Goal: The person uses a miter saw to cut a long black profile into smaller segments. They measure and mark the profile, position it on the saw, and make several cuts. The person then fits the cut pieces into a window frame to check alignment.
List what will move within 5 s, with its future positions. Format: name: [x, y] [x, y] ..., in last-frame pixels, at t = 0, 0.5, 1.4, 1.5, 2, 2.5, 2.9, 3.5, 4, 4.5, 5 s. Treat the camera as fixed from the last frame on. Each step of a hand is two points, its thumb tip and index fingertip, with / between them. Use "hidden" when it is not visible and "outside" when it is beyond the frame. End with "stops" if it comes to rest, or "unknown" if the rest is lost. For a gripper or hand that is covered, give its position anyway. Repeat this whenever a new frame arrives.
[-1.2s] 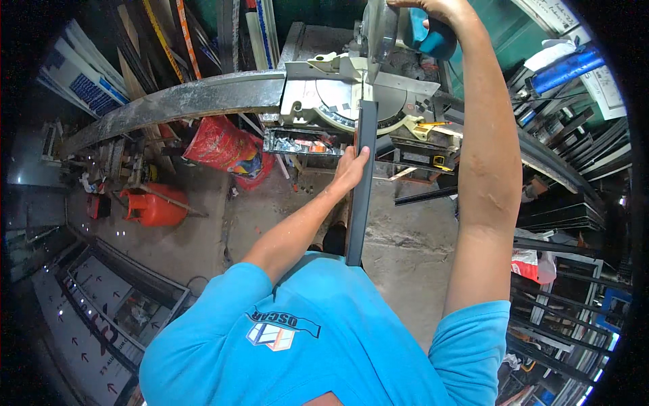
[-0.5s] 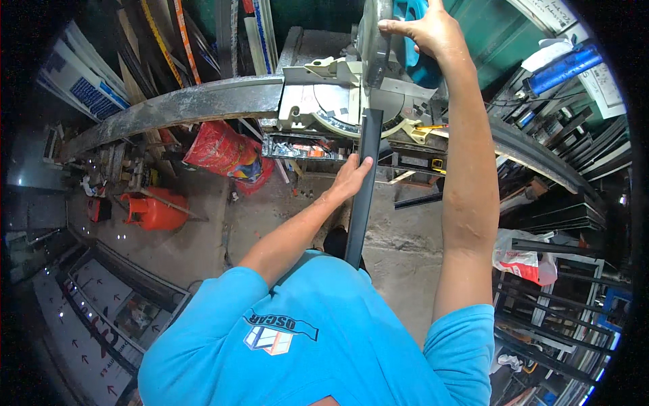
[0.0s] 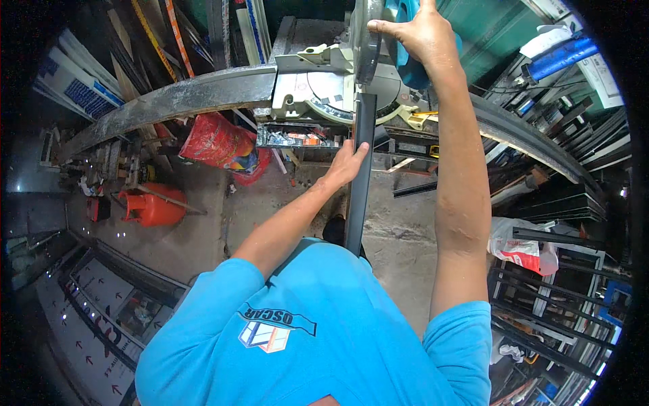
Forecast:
right hand: [378, 22]/outside [377, 30]/outside [375, 37]/[418, 1] [374, 38]/[418, 1] [368, 42]/[420, 8] unknown

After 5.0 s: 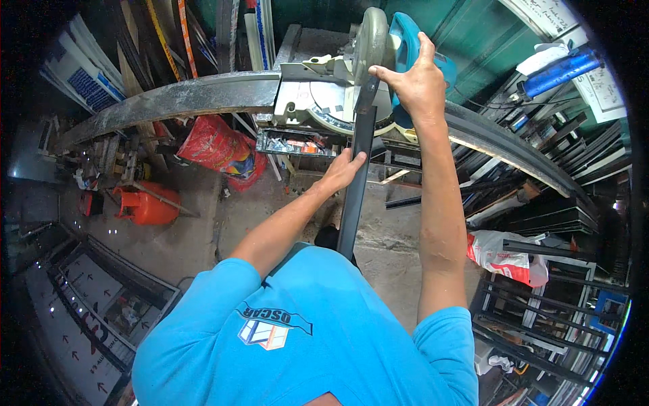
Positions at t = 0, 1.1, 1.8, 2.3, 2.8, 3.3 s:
long black profile: [356, 182] [356, 182] [343, 181] [231, 130] [274, 95] [282, 86]
miter saw head with teal handle: hidden [392, 62] [397, 29] [393, 35] [395, 17] [395, 16]
left hand: [363, 153]/[355, 155] [364, 153]/[356, 155] [341, 149]/[343, 152] [237, 89]/[243, 104] [315, 91]/[300, 86] [304, 97]/[302, 81]

